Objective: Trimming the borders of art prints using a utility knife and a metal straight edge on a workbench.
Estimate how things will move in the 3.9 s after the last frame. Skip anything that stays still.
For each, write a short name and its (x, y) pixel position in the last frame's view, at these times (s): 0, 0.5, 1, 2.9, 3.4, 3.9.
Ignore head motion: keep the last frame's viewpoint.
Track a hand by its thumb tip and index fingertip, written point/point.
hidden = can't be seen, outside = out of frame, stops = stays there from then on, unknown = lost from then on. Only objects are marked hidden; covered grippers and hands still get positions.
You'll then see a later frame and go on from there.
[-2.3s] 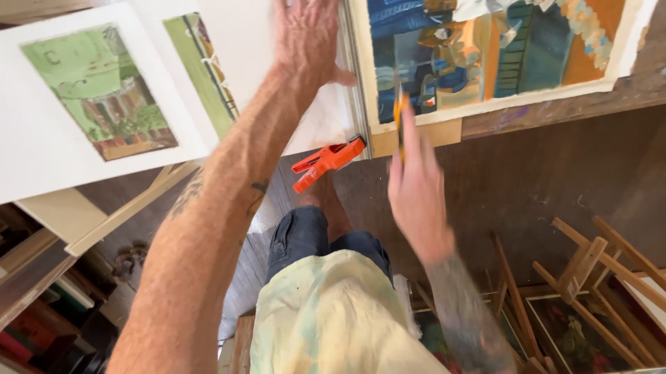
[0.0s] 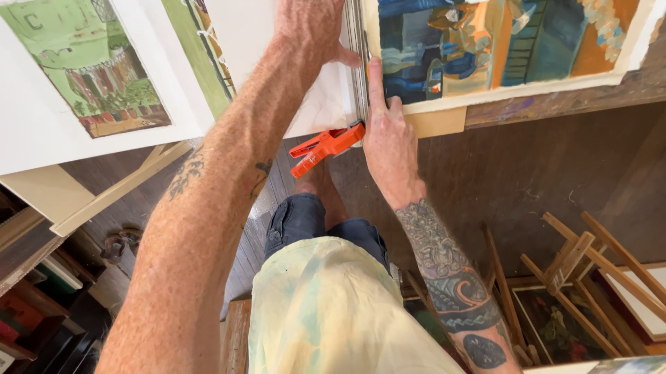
yellow and black utility knife: (370, 69) (376, 129) (375, 34) (366, 42) (375, 118) (394, 130)
right hand: (373, 110)/(376, 62) (384, 174)/(378, 132) (370, 71)/(389, 15) (374, 88)/(372, 33) (382, 159)/(378, 116) (389, 159)/(403, 115)

